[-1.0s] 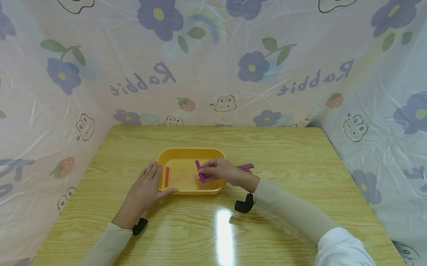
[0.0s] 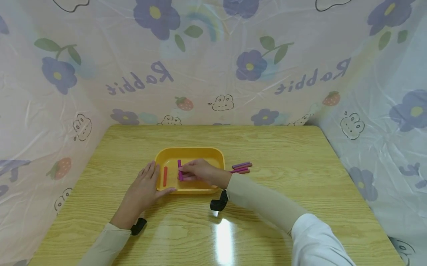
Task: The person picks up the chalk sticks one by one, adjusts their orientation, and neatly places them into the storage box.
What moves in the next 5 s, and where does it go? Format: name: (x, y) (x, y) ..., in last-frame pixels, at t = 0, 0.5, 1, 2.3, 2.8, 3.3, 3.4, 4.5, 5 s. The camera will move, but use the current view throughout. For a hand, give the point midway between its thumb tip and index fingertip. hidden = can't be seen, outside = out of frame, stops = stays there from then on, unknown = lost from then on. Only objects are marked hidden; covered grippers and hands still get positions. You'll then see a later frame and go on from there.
magenta chalk stick: (180, 170) (174, 173) (173, 176) (172, 176) (168, 178) stops
right hand: (180, 171) (174, 173) (172, 176) (172, 176) (173, 175) (173, 175) (173, 175) (174, 167) (198, 149)

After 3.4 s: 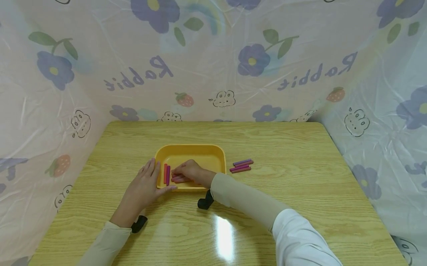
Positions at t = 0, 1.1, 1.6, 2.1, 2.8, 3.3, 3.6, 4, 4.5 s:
right hand: (173, 173) (174, 165) (199, 147) (229, 145) (241, 156) (239, 164) stops

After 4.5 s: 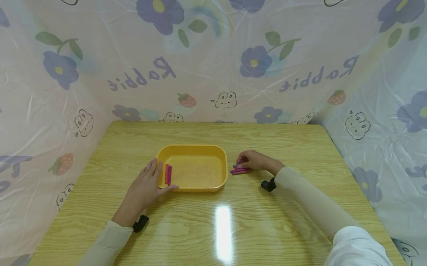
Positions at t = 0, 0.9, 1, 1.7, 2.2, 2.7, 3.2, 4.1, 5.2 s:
light purple chalk stick: (242, 165) (242, 165) (242, 165) (241, 163) (241, 158) (243, 155) (240, 154) (221, 158) (193, 166)
right hand: (240, 167) (240, 167) (239, 167) (239, 165) (238, 158) (243, 151) (241, 150) (222, 154) (193, 161)

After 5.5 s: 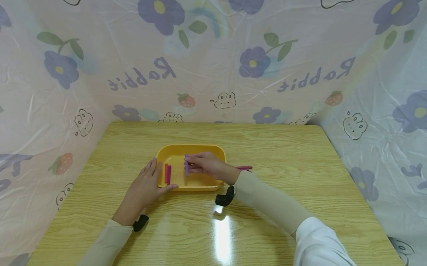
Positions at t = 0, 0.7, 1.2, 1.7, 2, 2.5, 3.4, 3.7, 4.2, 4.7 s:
light purple chalk stick: (187, 166) (176, 168) (174, 173) stops
right hand: (187, 160) (175, 163) (174, 169) stops

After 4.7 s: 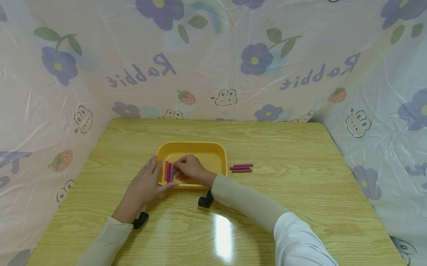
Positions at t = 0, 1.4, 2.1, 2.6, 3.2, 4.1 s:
right hand: (173, 166) (227, 144) (243, 159) (242, 166) stops

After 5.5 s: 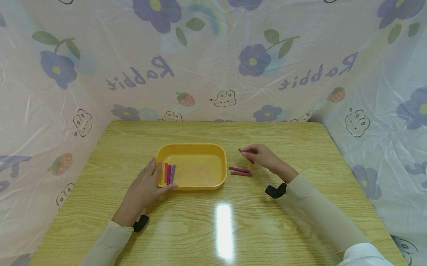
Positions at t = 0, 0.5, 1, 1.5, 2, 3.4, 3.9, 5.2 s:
dusty pink chalk stick: (246, 155) (244, 153) (242, 152) (240, 150) (234, 151) (203, 161) (192, 164) (179, 171)
right hand: (244, 154) (244, 150) (243, 149) (242, 147) (235, 148) (202, 158) (192, 161) (178, 168)

